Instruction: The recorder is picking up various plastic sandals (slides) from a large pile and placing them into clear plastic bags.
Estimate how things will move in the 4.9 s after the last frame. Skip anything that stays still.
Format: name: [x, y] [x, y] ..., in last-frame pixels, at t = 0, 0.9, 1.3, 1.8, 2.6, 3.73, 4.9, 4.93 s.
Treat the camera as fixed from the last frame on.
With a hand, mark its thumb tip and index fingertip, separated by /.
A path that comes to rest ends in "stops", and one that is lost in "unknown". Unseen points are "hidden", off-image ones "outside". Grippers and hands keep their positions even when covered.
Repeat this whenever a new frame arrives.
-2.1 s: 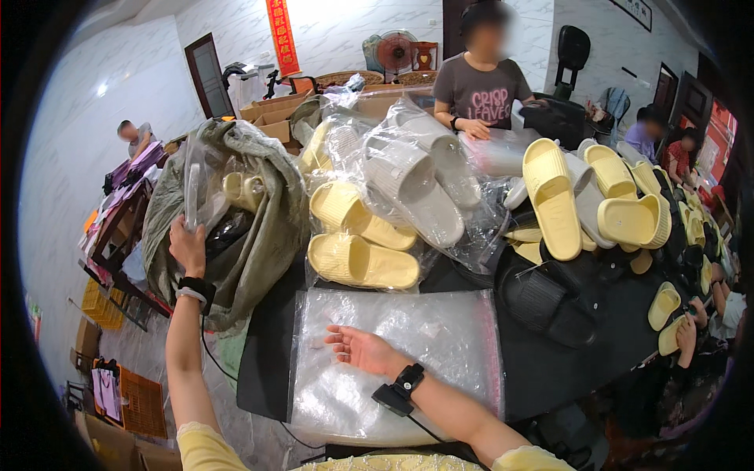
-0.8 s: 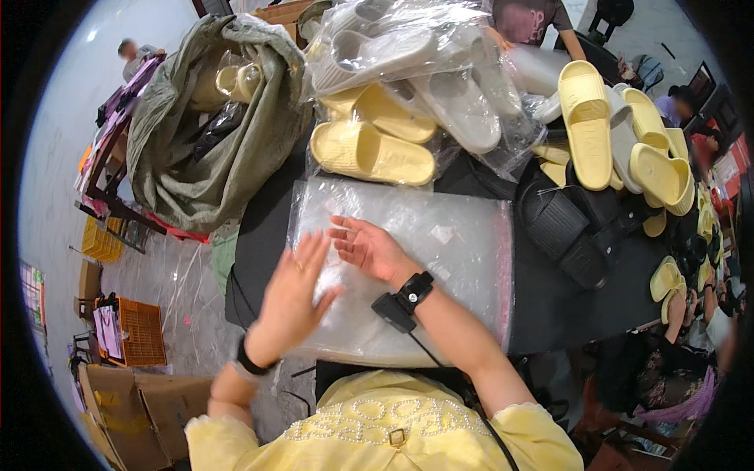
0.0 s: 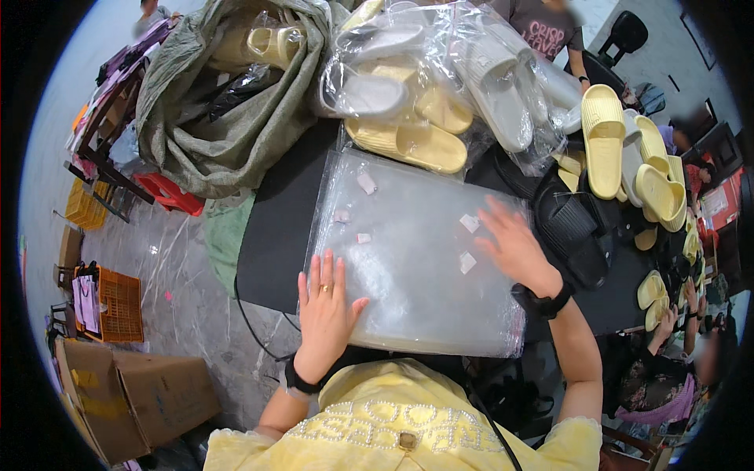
pair of light gray slides: [377, 68] [395, 81] [410, 245] [412, 251] [511, 195] [401, 248] [408, 252] [410, 251]
clear plastic bag: [395, 65] [416, 78] [428, 245] [430, 249] [523, 211] [426, 250] [437, 248] [441, 248]
left hand: [365, 302]/[342, 262] [361, 316]/[332, 282] [359, 319]/[337, 286] [357, 313]/[343, 286] [368, 313]/[335, 272] [321, 302]/[307, 289] [373, 302]/[333, 257] [373, 301]/[335, 255]
right hand: [484, 240]/[489, 209] [500, 70]/[483, 73] [597, 298]/[571, 292] [520, 292]/[504, 275] [536, 213]/[532, 185] [412, 258]/[406, 244] [411, 259]/[413, 250] [415, 258]/[417, 249]

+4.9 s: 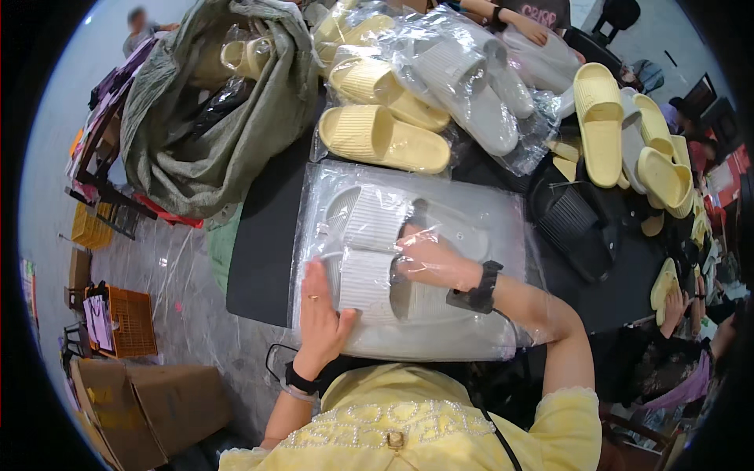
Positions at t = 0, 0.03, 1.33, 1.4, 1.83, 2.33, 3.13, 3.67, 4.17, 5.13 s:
clear plastic bag: [415, 257] [419, 257] [406, 265] [406, 265] [406, 265] [406, 265] [406, 265] [386, 263] [394, 258] [412, 262]
left hand: [360, 309]/[319, 265] [361, 308]/[321, 264] [371, 303]/[338, 260] [373, 303]/[341, 258] [350, 293]/[337, 260] [372, 302]/[333, 260] [354, 294]/[329, 260] [324, 186]/[312, 177] [325, 166]/[314, 170] [307, 183]/[292, 162]

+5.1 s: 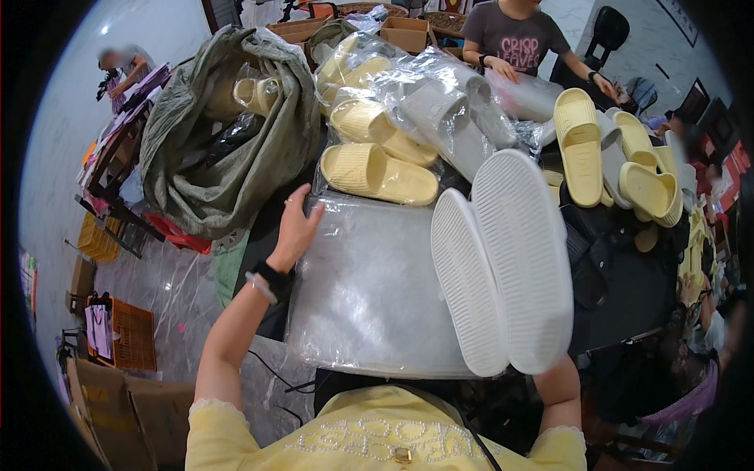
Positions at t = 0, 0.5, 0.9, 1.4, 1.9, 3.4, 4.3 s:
pair of light gray slides: hidden hidden [371, 310] [370, 266] [455, 275] [492, 307] [491, 309]
left hand: [316, 211]/[303, 191] [347, 335]/[326, 296] [343, 339]/[329, 307] [363, 347]/[342, 313] [366, 349]/[340, 305] unknown

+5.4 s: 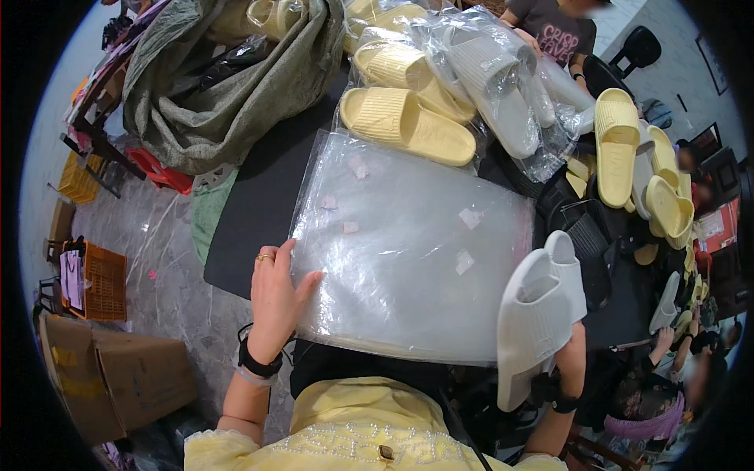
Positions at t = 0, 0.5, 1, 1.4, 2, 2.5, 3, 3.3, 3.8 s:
pair of light gray slides: [538, 312] [504, 311] [503, 305] [499, 307] [499, 307] [506, 289] [349, 280] [364, 220] [366, 222]
left hand: [314, 276]/[292, 243] [305, 265]/[293, 260] [297, 272]/[284, 262] [310, 271]/[298, 259] [306, 267]/[291, 238] [315, 313]/[290, 276] [320, 316]/[295, 284] [330, 312]/[287, 283] [331, 291]/[301, 256]
right hand: [554, 321]/[550, 308] [514, 326]/[514, 313] [516, 322]/[521, 302] [514, 324]/[517, 304] [514, 325]/[515, 304] [527, 325]/[522, 289] [363, 290]/[360, 278] [368, 222]/[371, 213] [358, 210]/[371, 205]

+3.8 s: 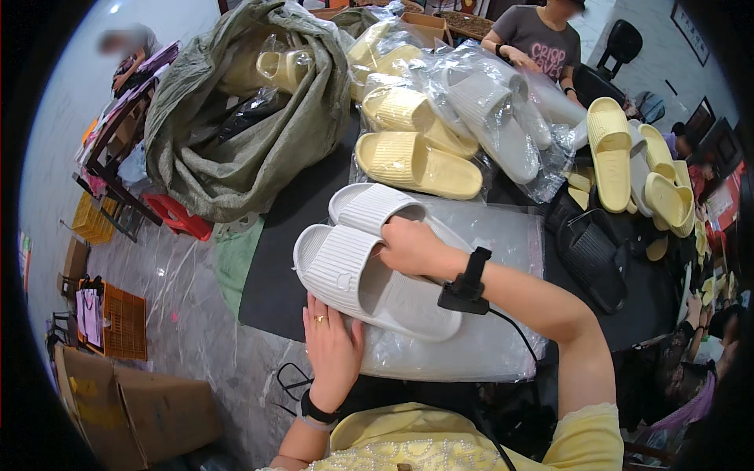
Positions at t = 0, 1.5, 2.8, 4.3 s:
pair of light gray slides: [386, 259] [474, 306] [427, 337] [444, 319]
left hand: [359, 325]/[329, 295] [367, 317]/[348, 281] [350, 305]/[347, 274] [360, 317]/[345, 276]
right hand: [378, 249]/[389, 243] [494, 321]/[495, 311] [439, 368]/[440, 357] [472, 351]/[478, 343]

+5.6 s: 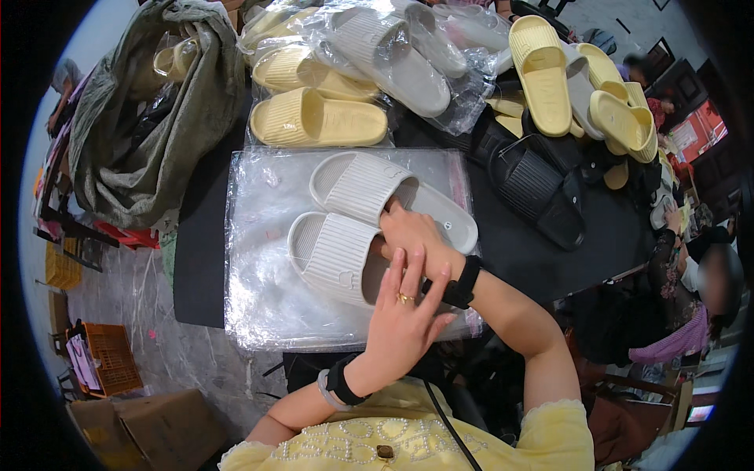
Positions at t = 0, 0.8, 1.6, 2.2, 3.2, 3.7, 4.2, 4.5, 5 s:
left hand: [448, 315]/[445, 267] [418, 316]/[449, 286] [415, 310]/[446, 278] [414, 315]/[440, 288] [435, 294]/[437, 272] [437, 281]/[433, 270] [428, 277]/[431, 263] [436, 280]/[434, 263] [430, 278]/[433, 263]

